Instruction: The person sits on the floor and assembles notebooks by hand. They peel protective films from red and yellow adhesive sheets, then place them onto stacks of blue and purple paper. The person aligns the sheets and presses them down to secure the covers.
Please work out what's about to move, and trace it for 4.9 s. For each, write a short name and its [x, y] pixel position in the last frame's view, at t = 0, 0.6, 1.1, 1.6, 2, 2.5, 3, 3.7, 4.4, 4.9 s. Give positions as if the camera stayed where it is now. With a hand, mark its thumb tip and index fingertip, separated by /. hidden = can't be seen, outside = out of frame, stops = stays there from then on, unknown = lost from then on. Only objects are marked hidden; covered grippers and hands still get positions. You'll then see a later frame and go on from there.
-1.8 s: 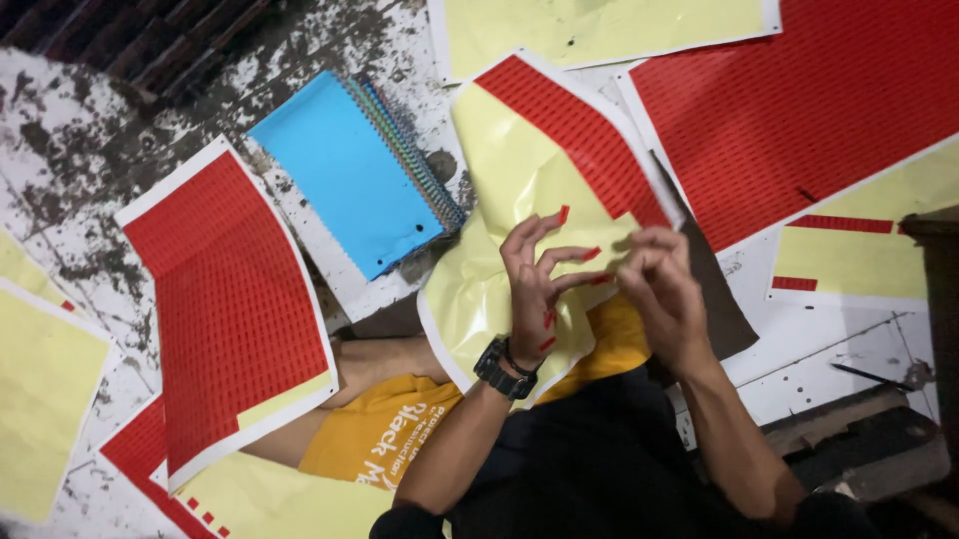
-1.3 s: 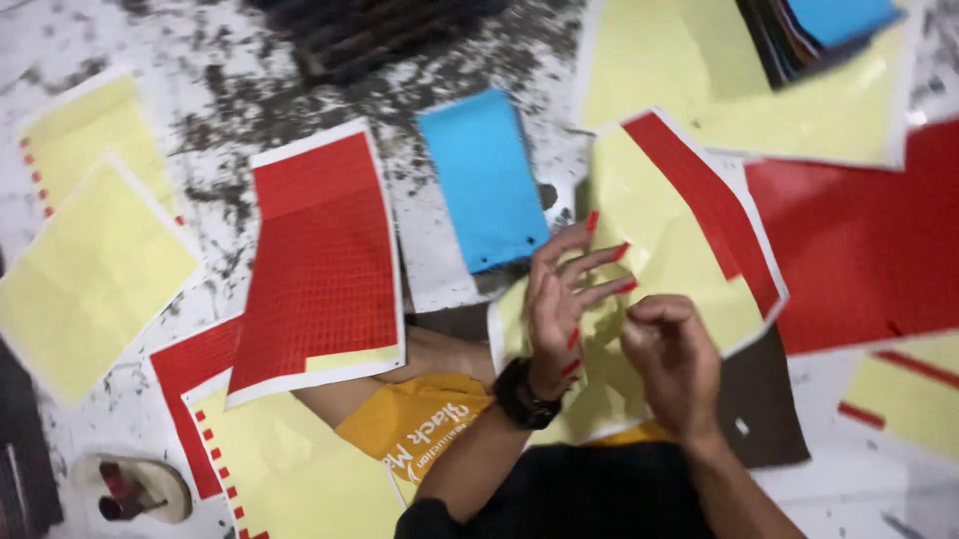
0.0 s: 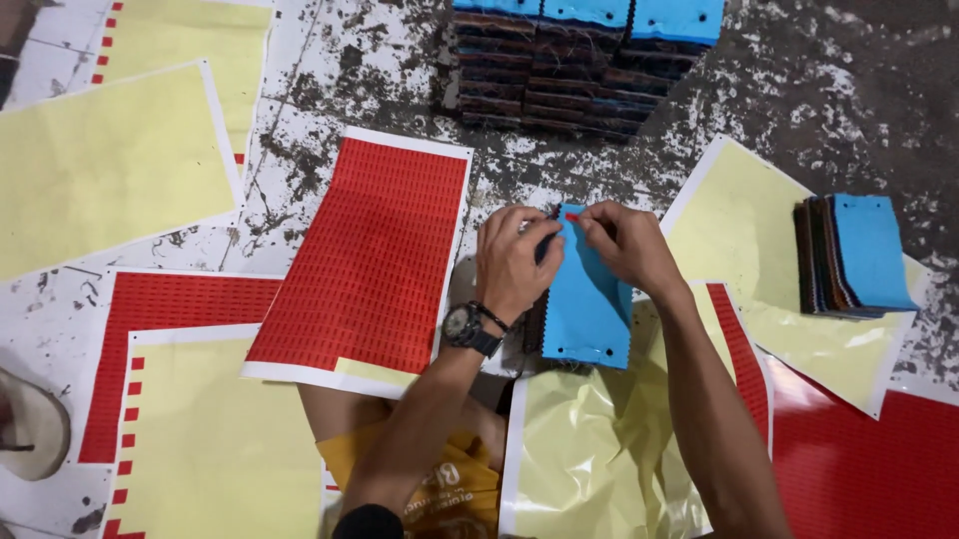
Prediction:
small red label: hidden hidden hidden hidden hidden hidden [559, 215] [575, 216] [578, 221] hidden
left hand: [557, 237]/[556, 227] [561, 237]/[564, 219] [548, 225]/[558, 194] [555, 237]/[578, 206] [548, 229]/[563, 194] [552, 223]/[573, 218] [533, 221]/[552, 194] [546, 224]/[569, 207] [553, 229]/[569, 224] [540, 223]/[558, 197]
right hand: [584, 224]/[582, 227] [577, 225]/[578, 218] [598, 208]/[602, 223] [593, 234]/[590, 230] [590, 222]/[590, 223] [586, 229]/[600, 200] [595, 259]/[601, 254] [586, 224]/[584, 228] [595, 227]/[594, 214] [588, 268]/[596, 248]

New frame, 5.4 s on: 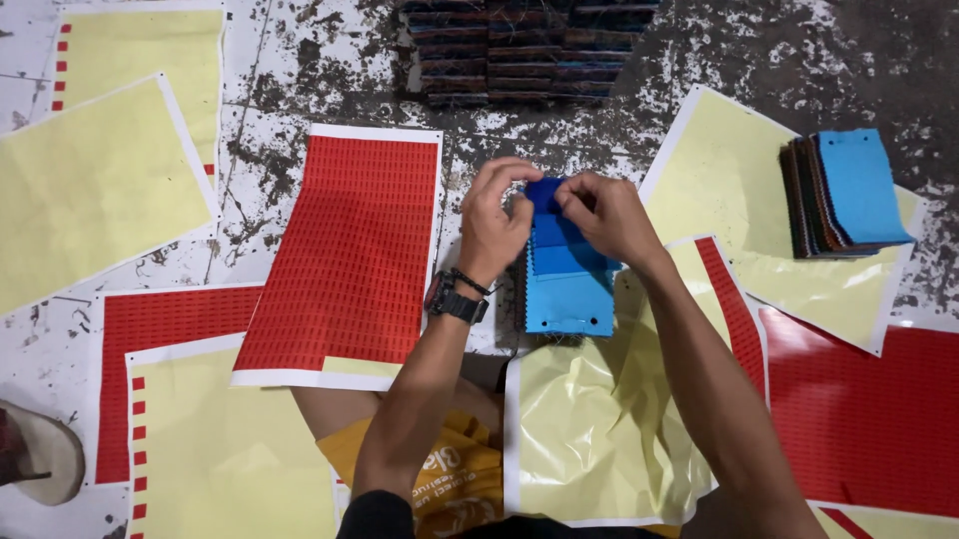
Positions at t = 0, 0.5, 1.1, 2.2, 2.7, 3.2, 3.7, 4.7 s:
left hand: [513, 195]/[537, 177] [527, 199]/[549, 174] [520, 204]/[538, 200] [552, 168]/[556, 158] [517, 199]/[532, 196] [525, 197]/[541, 197] [515, 178]/[523, 165] [499, 170]/[503, 161]
right hand: [559, 199]/[557, 202] [548, 207]/[546, 207] [552, 198]/[549, 196] [550, 220]/[544, 217] [555, 199]/[552, 194] [566, 202]/[568, 173] [564, 221]/[567, 216] [539, 221]/[535, 220]

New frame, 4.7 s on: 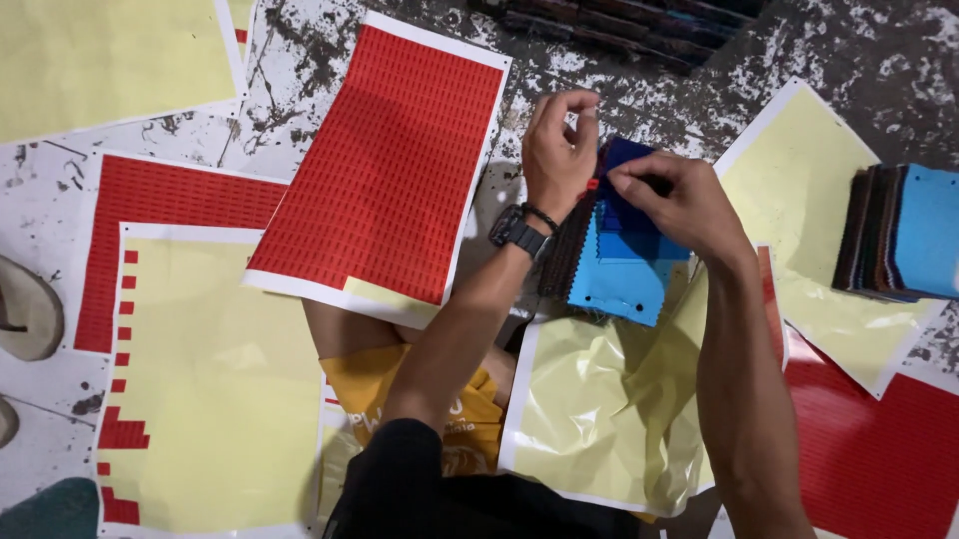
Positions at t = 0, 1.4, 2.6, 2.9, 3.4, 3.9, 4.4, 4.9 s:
small red label: [593, 181] [627, 151] hidden hidden hidden hidden hidden hidden
small red label: [592, 187] hidden [632, 154] [625, 153] hidden hidden hidden hidden
left hand: [586, 112]/[594, 101] [588, 142]/[607, 122] [580, 125]/[596, 114] [593, 147]/[610, 153] [609, 150]/[626, 161] [622, 161]/[626, 177] [622, 174]/[626, 177] [628, 150]/[641, 160]
right hand: [617, 180]/[610, 178] [651, 162]/[658, 158] [643, 163]/[638, 166] [635, 162]/[632, 161] [649, 170]/[650, 151] [650, 229]/[657, 229] [650, 248]/[640, 181] [661, 225]/[658, 191]

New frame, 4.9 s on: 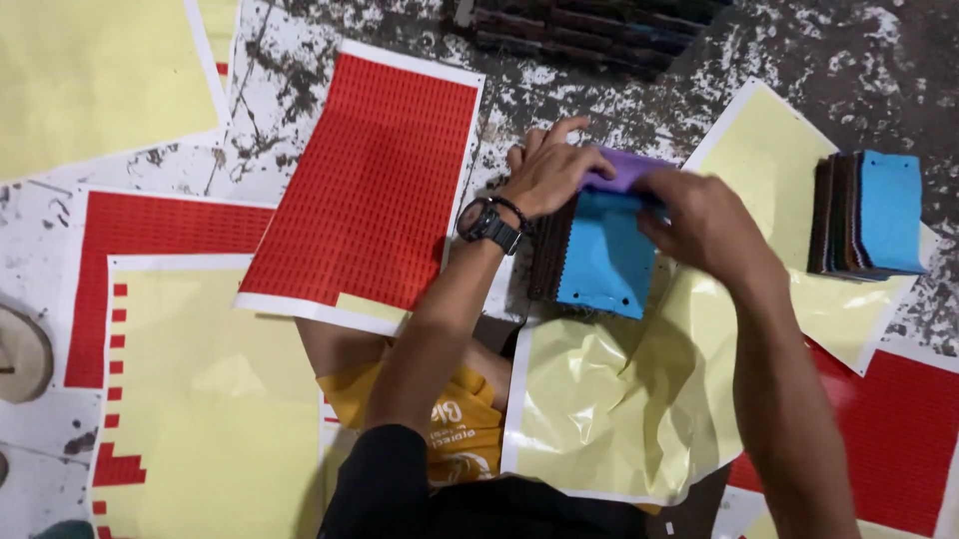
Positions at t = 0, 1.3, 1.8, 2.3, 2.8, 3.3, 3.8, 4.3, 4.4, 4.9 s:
crumpled yellow backing sheet with red labels: [629, 382] [645, 359] [622, 361] [629, 355] [623, 351] [611, 347] [615, 349] [627, 351] [622, 350] [633, 348]
small red label: hidden hidden hidden hidden [760, 367] [741, 358] [735, 359] [744, 355] [746, 357] [769, 341]
small red label: hidden hidden hidden hidden hidden [723, 383] [737, 373] [746, 367] [748, 365] [765, 373]
left hand: [598, 153]/[611, 162] [817, 456]/[824, 411] [735, 417]/[762, 390] [753, 417]/[749, 408] [745, 413]/[755, 364] [736, 398]/[738, 352] [726, 400]/[731, 354] [741, 401]/[736, 352] [742, 400]/[736, 351] [762, 401]/[761, 349]
right hand: [635, 222]/[630, 190] [778, 425]/[786, 419] [740, 406]/[753, 402] [739, 424]/[749, 413] [747, 400]/[755, 403] [734, 392]/[740, 392] [727, 388]/[735, 390] [750, 387]/[766, 387] [735, 383]/[754, 383] [732, 405]/[750, 395]

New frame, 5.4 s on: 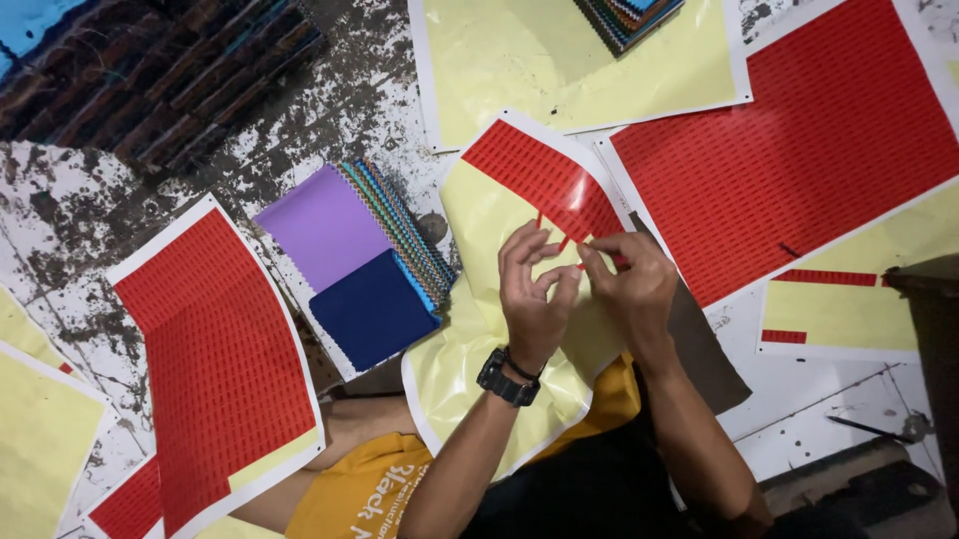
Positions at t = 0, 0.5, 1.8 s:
small red label: [539, 219] [510, 218] [256, 318]
small red label: [563, 243] [551, 248] [299, 349]
left hand: [577, 268]/[543, 234] [517, 255]/[496, 227] [249, 365]/[303, 341]
right hand: [578, 250]/[590, 244] [561, 273]/[588, 240] [345, 332]/[334, 316]

